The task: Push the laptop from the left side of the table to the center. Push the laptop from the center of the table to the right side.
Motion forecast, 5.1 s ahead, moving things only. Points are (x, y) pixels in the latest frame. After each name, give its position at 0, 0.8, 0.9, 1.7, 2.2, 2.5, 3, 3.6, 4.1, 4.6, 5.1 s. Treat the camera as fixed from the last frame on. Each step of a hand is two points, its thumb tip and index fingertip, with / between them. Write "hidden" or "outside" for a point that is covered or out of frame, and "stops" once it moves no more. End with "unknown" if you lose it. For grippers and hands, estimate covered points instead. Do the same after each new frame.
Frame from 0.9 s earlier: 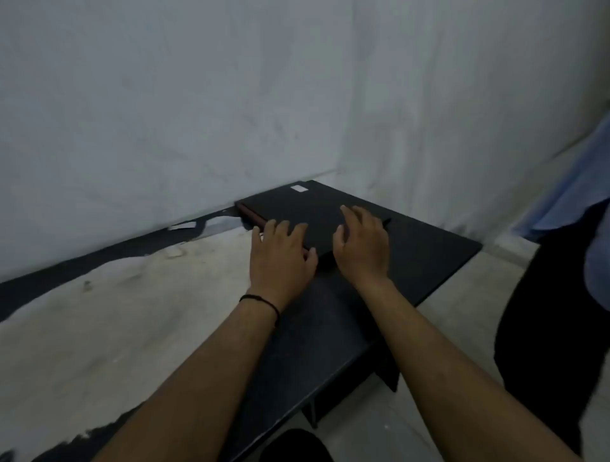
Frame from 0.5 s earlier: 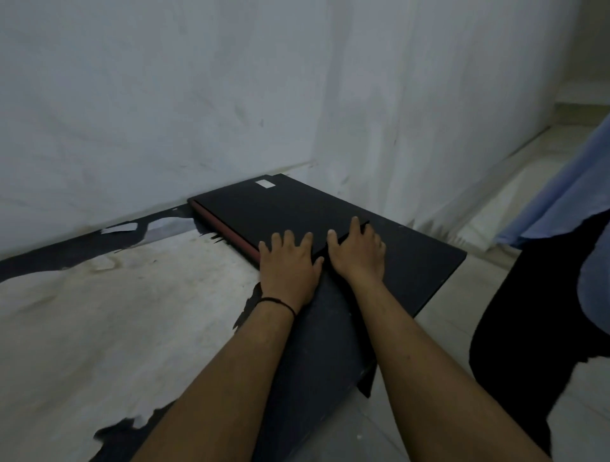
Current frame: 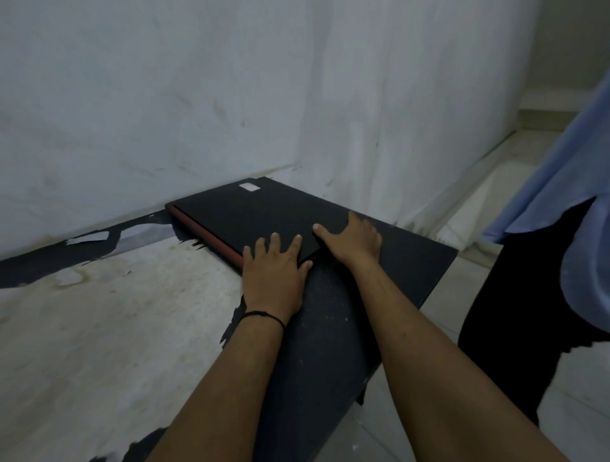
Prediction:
black laptop with red trim: (255, 219) (235, 251) (236, 253) (222, 258) (197, 264) (193, 262) (180, 268) (177, 288) (181, 314) stops
left hand: (308, 259)/(295, 231) (278, 301)/(249, 273) (308, 299)/(276, 270) (309, 299)/(290, 261) (273, 312)/(252, 293) (279, 280)/(260, 259) (287, 254)/(269, 237) (273, 289)/(270, 261) (279, 321)/(257, 284) (217, 336)/(215, 286) (221, 331)/(216, 286)
right hand: (315, 225)/(356, 215) (322, 269)/(330, 283) (332, 263)/(331, 282) (336, 264)/(329, 267) (293, 260)/(283, 262) (298, 244)/(293, 249) (274, 212)/(289, 203) (292, 232)/(305, 222) (328, 249)/(337, 247) (346, 260)/(337, 248) (285, 306)/(269, 266)

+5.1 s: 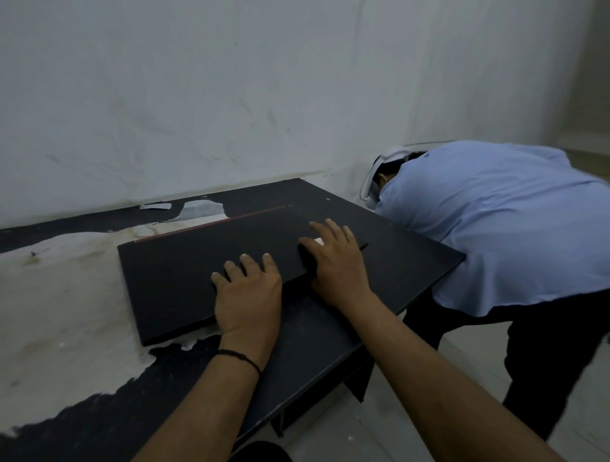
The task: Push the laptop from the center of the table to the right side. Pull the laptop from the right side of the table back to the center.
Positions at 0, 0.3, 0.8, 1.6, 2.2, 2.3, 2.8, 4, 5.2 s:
black laptop with red trim: (234, 260) (236, 260) (186, 273) outside outside outside outside outside outside
left hand: (264, 281)/(264, 246) (254, 289)/(254, 245) (146, 327)/(158, 260) outside outside outside outside outside outside
right hand: (313, 274)/(304, 241) (312, 279)/(294, 242) (274, 302)/(247, 270) (86, 426)/(65, 369) outside/(47, 382) outside/(51, 379) outside/(68, 363) (146, 376)/(174, 357) outside

